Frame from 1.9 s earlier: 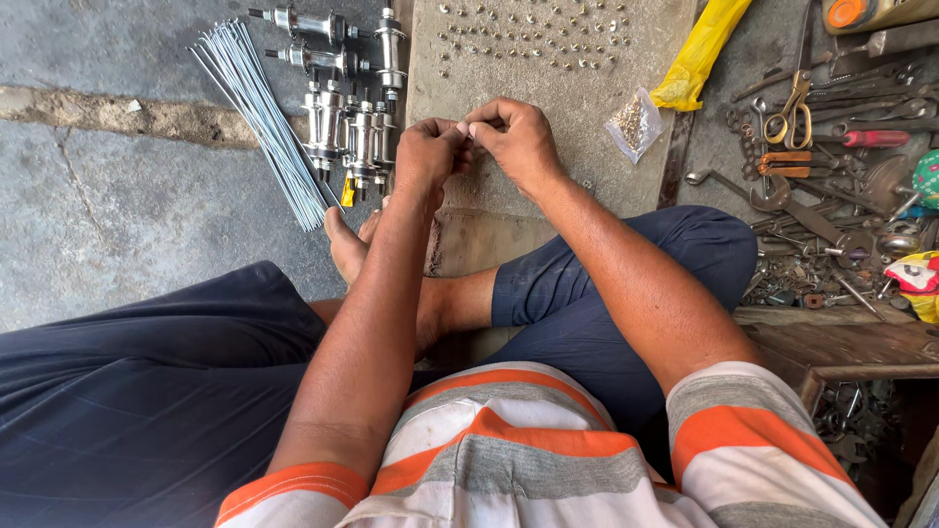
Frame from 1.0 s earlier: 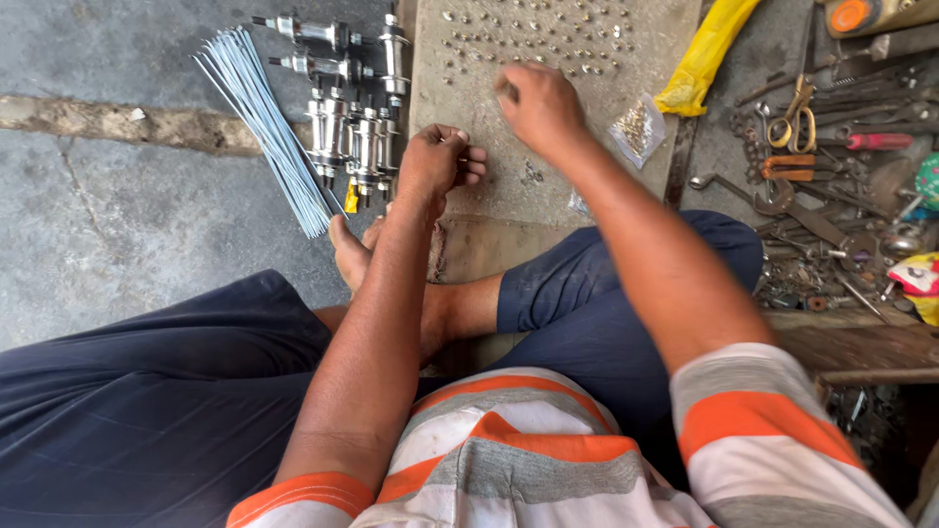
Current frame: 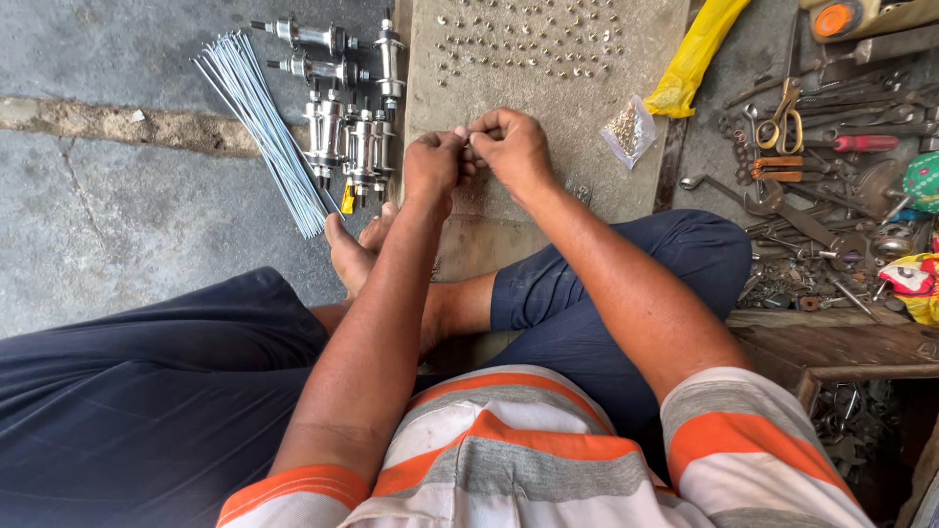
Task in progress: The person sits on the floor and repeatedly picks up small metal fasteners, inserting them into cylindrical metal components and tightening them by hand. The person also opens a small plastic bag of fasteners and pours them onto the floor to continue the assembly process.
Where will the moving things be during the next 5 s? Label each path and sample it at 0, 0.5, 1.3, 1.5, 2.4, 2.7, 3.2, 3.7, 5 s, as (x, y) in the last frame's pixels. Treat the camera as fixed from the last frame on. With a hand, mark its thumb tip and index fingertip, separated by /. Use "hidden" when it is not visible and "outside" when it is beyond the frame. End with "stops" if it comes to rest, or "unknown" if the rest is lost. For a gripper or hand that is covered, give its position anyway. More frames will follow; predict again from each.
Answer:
left hand: (462, 128)/(467, 140) (444, 127)/(461, 142) (461, 133)/(459, 138) (467, 134)/(466, 139) (482, 158)/(483, 151) (462, 147)/(479, 140) (475, 135)/(477, 143) (475, 143)/(476, 142) (487, 150)/(482, 138)
right hand: (472, 136)/(470, 131) (466, 144)/(474, 138) (519, 162)/(514, 152) (518, 175)/(520, 163) (493, 166)/(495, 156) (499, 111)/(501, 107) (501, 80)/(500, 67) (540, 176)/(538, 164) (498, 154)/(496, 147)

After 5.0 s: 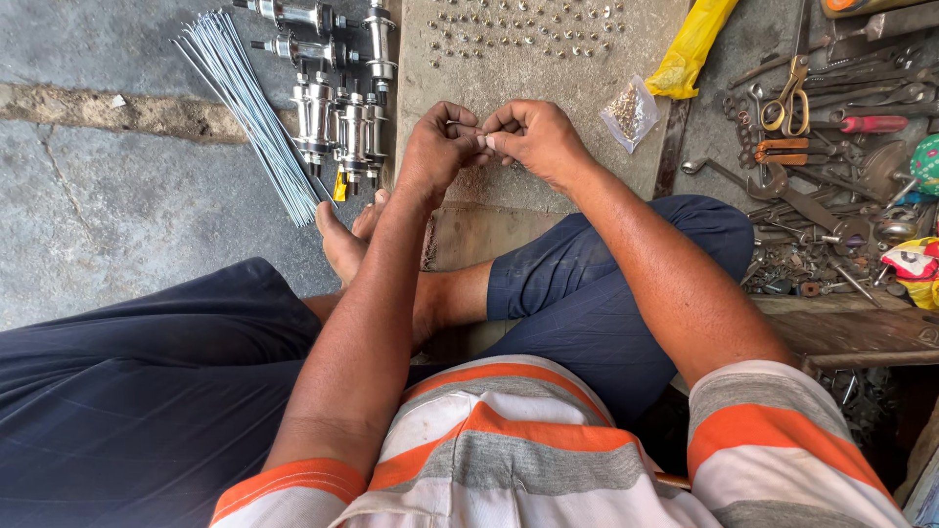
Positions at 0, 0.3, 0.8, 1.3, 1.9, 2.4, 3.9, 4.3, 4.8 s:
left hand: (478, 135)/(473, 122) (451, 128)/(459, 118) (423, 100)/(426, 107) (449, 115)/(446, 113) (459, 117)/(467, 126) (430, 120)/(440, 116) (445, 113)/(457, 128) (445, 124)/(456, 121) (456, 120)/(459, 118)
right hand: (489, 139)/(487, 131) (501, 93)/(500, 87) (485, 115)/(481, 105) (476, 129)/(478, 121) (475, 127)/(477, 120) (512, 68)/(518, 59) (460, 131)/(464, 125) (523, 63)/(527, 60) (526, 164)/(518, 153)

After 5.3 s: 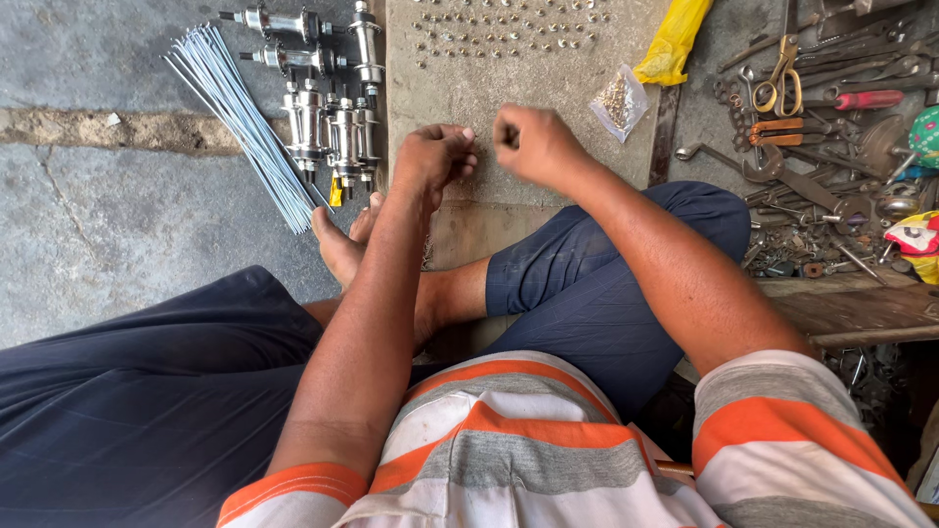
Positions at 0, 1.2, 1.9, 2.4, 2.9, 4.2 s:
small clear plastic bag of silver washers: (567, 179) (567, 179) (567, 179) (567, 179) (550, 153) (497, 128)
left hand: (467, 130)/(468, 136) (432, 118)/(439, 121) (448, 118)/(447, 113) (458, 124)/(458, 125) (491, 143)/(493, 128) (486, 143)/(483, 137)
right hand: (501, 151)/(504, 145) (533, 71)/(533, 54) (557, 146)/(552, 136) (590, 168)/(604, 151) (564, 146)/(562, 142) (515, 130)/(510, 121)

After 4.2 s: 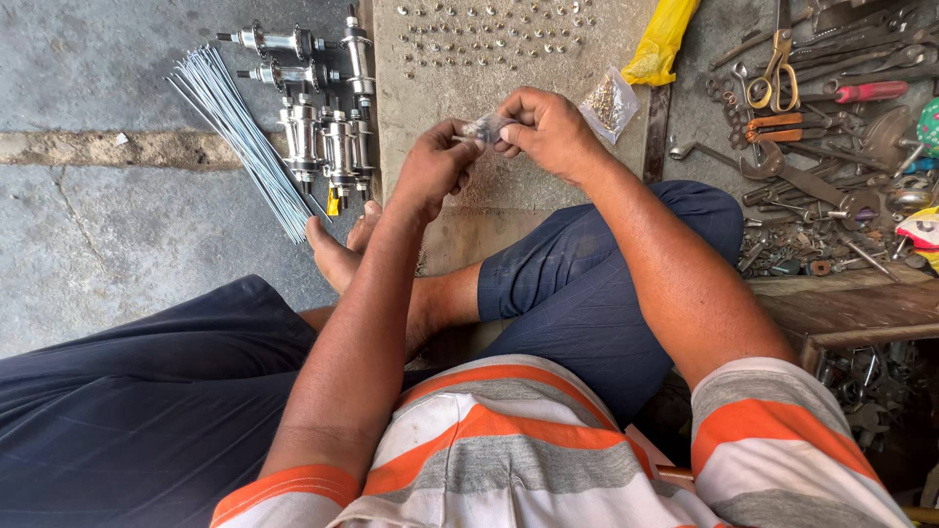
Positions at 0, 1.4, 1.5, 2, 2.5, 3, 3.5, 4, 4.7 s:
small clear plastic bag of silver washers: (487, 131) (478, 151) (477, 157) (477, 155) (480, 154) (480, 159) (468, 156) (477, 152) (487, 150)
left hand: (477, 146)/(473, 140) (488, 155)/(482, 161) (487, 161)/(482, 165) (489, 161)/(480, 171) (492, 160)/(486, 168) (493, 161)/(489, 167) (472, 150)/(468, 162) (468, 149)/(464, 166) (482, 158)/(481, 164)
right hand: (504, 131)/(498, 123) (494, 153)/(497, 145) (495, 157)/(498, 149) (491, 150)/(498, 149) (494, 145)/(504, 141) (502, 139)/(509, 136) (557, 135)/(551, 129) (560, 133)/(552, 123) (506, 153)/(502, 134)

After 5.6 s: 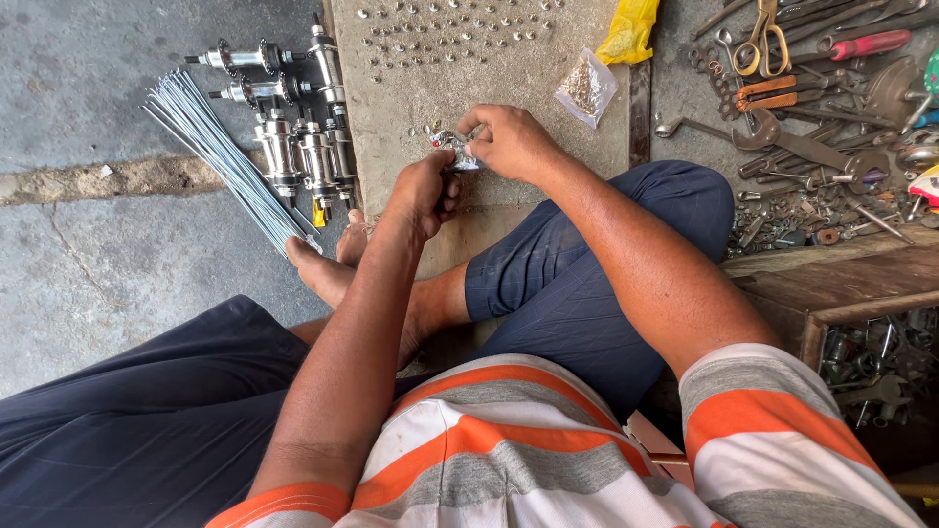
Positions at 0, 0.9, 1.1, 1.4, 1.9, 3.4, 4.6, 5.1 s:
small clear plastic bag of silver washers: (459, 151) (459, 151) (460, 148) (465, 159) (467, 163) (655, 77) stops
left hand: (450, 152)/(453, 170) (456, 166)/(462, 169) (456, 167)/(463, 168) (458, 169)/(466, 168) (458, 175)/(465, 172) (372, 134)/(383, 115) (403, 122)/(409, 127) (423, 137)/(427, 137)
right hand: (472, 148)/(466, 131) (477, 144)/(465, 133) (476, 153)/(461, 126) (462, 151)/(463, 140) (472, 120)/(468, 116) (448, 150)/(468, 119) (472, 126)/(475, 118) (497, 116)/(487, 108)

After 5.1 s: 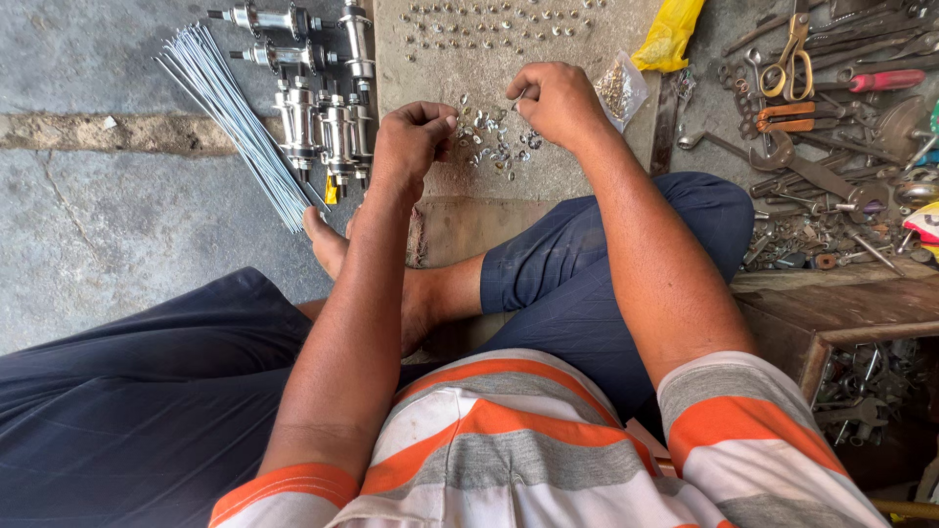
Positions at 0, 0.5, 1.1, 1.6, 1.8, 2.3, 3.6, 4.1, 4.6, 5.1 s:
right hand: (523, 109)/(515, 100) (514, 109)/(512, 99) (501, 101)/(501, 96) (473, 111)/(477, 103) (470, 114)/(469, 108) (472, 129)/(470, 120) (552, 62)/(547, 46) (509, 105)/(514, 102) (460, 112)/(460, 108) (463, 129)/(464, 120)

